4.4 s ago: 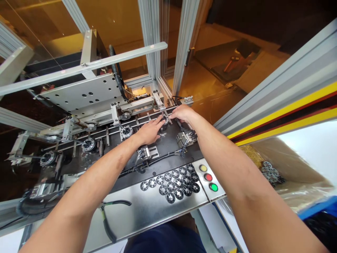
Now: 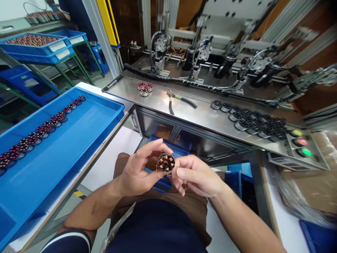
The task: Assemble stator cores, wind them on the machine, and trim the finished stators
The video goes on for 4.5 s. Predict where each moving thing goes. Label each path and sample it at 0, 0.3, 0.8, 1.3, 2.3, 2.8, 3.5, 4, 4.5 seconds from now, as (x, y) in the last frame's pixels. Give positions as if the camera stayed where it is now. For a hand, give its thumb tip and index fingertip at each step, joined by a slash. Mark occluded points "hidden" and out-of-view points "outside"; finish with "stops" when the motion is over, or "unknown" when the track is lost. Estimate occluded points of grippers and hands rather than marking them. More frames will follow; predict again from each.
copper-wound stator: (166, 163) (165, 160) (170, 164) (170, 166) (168, 160) (166, 160) (164, 161) (159, 164) (158, 162)
left hand: (167, 172)/(161, 141) (166, 171)/(156, 136) (169, 176)/(168, 143) (168, 179)/(163, 142) (172, 192)/(169, 156) unknown
right hand: (177, 171)/(177, 179) (168, 187)/(171, 188) (182, 167)/(184, 177) (178, 190)/(182, 190) (167, 168)/(169, 175) unknown

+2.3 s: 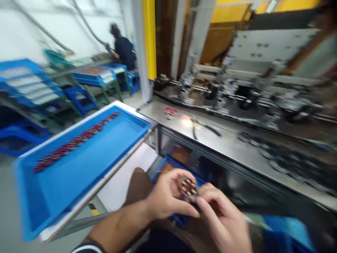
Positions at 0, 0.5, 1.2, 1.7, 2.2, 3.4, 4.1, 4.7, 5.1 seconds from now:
copper-wound stator: (188, 188) (186, 190) (184, 195) (185, 198) (192, 196) (197, 199) (208, 211) (211, 208) (210, 200)

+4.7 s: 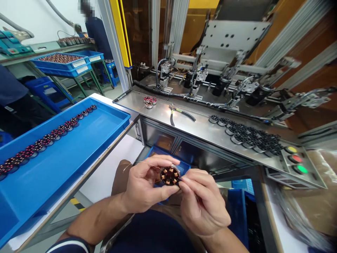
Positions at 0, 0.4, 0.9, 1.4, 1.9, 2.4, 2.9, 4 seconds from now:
copper-wound stator: (170, 176) (171, 170) (170, 166) (171, 176) (174, 174) (175, 177) (174, 175) (170, 162)
left hand: (179, 191)/(173, 168) (175, 194)/(171, 158) (157, 175)/(172, 163) (161, 169)/(173, 175) (162, 182)/(163, 166) (173, 183)/(177, 174) (159, 183)/(161, 164) (168, 173)/(173, 160)
right hand: (184, 183)/(181, 182) (184, 175)/(181, 178) (184, 168)/(181, 176) (184, 177)/(180, 179) (185, 174)/(184, 179) (186, 192)/(190, 173) (188, 172)/(185, 178) (188, 164)/(184, 170)

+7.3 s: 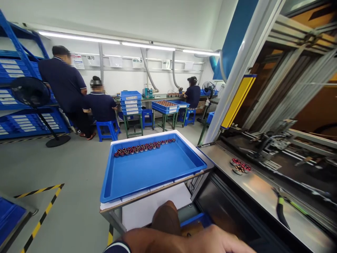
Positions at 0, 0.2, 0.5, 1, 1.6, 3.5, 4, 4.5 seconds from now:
copper-wound stator: hidden (239, 235) (248, 241) outside outside (219, 224) (240, 240) outside
green and black cutting pliers: (287, 204) (287, 204) (287, 204) (287, 204) (287, 204) hidden outside outside

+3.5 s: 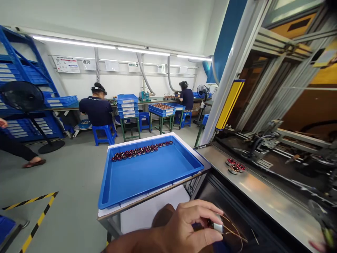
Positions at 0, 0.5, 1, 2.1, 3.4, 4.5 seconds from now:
copper-wound stator: (216, 226) (236, 240) outside outside outside outside
left hand: (226, 248)/(225, 227) outside/(242, 244) outside outside outside outside

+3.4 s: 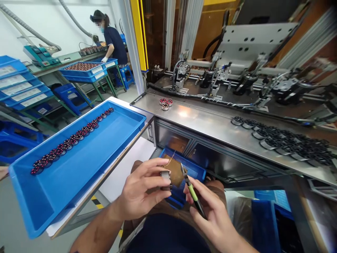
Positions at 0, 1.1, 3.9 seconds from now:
green and black cutting pliers: (192, 190) (191, 213) (186, 112)
left hand: (166, 195)/(169, 181) (163, 188)/(163, 187) (118, 118)/(115, 114)
right hand: (192, 205)/(186, 178) (199, 245)/(182, 198) (192, 118)/(195, 112)

